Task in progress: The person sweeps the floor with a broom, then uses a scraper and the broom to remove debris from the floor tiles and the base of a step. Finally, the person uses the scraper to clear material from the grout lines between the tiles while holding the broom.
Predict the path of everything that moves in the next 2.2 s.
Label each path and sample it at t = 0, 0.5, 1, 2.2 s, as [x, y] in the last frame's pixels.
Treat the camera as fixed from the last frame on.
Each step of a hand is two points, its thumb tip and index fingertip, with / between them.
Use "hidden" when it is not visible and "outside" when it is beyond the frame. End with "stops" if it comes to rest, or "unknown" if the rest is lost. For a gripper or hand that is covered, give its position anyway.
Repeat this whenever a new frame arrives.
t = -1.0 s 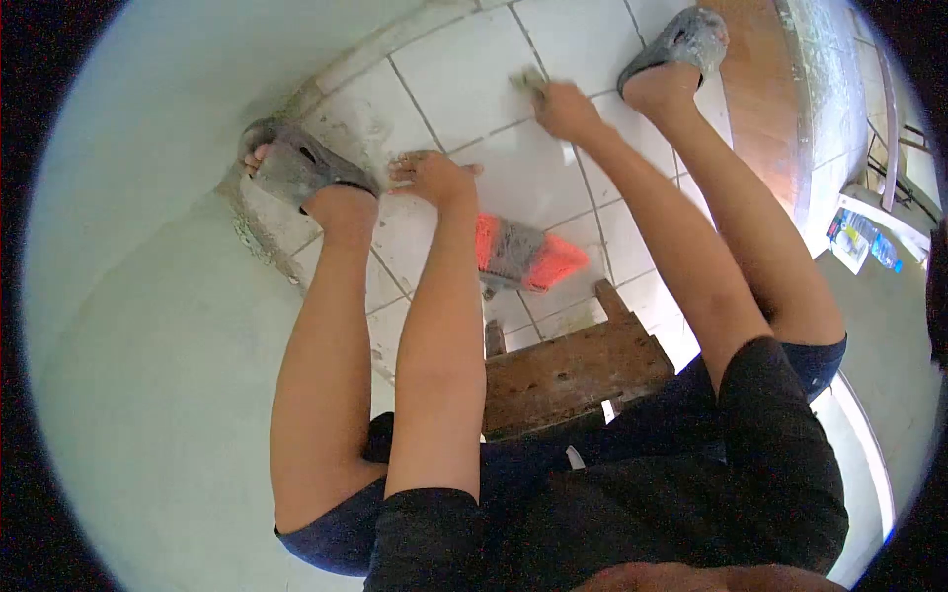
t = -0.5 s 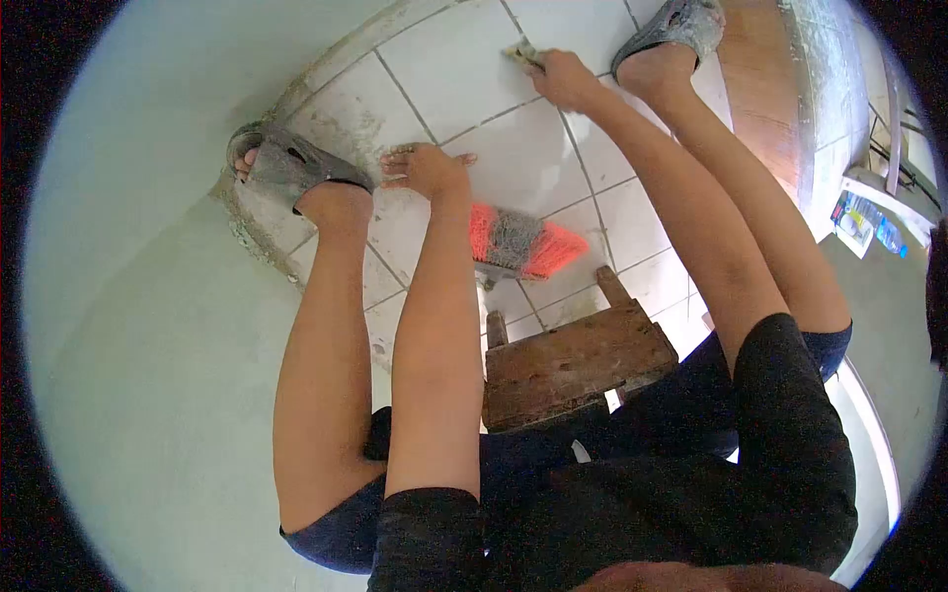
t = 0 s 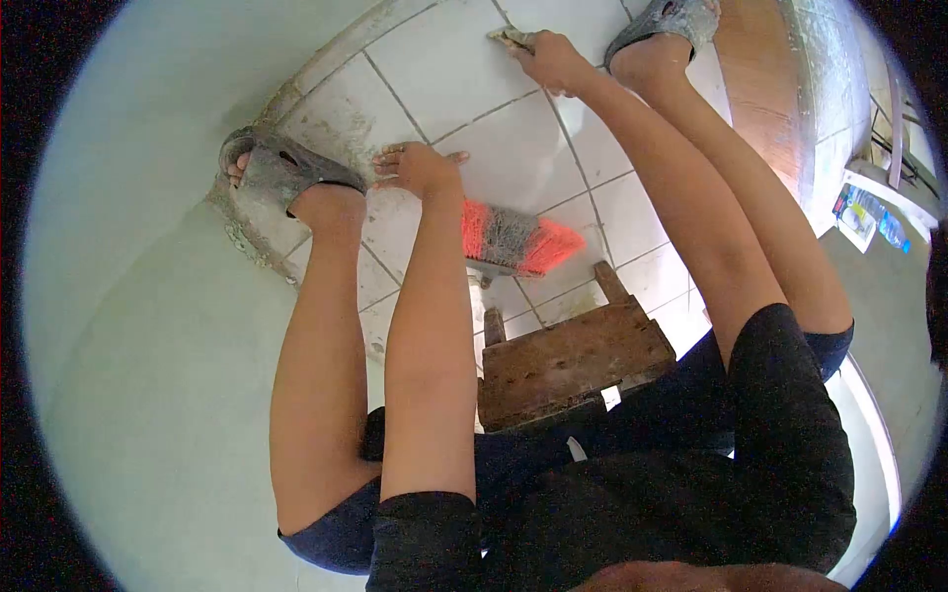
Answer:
small metal scraper: [511, 38] [510, 37] [518, 47] [445, 21]
right hand: [513, 56]/[520, 51] [518, 56]/[530, 54] [518, 61]/[530, 56] [461, 40]/[458, 31]

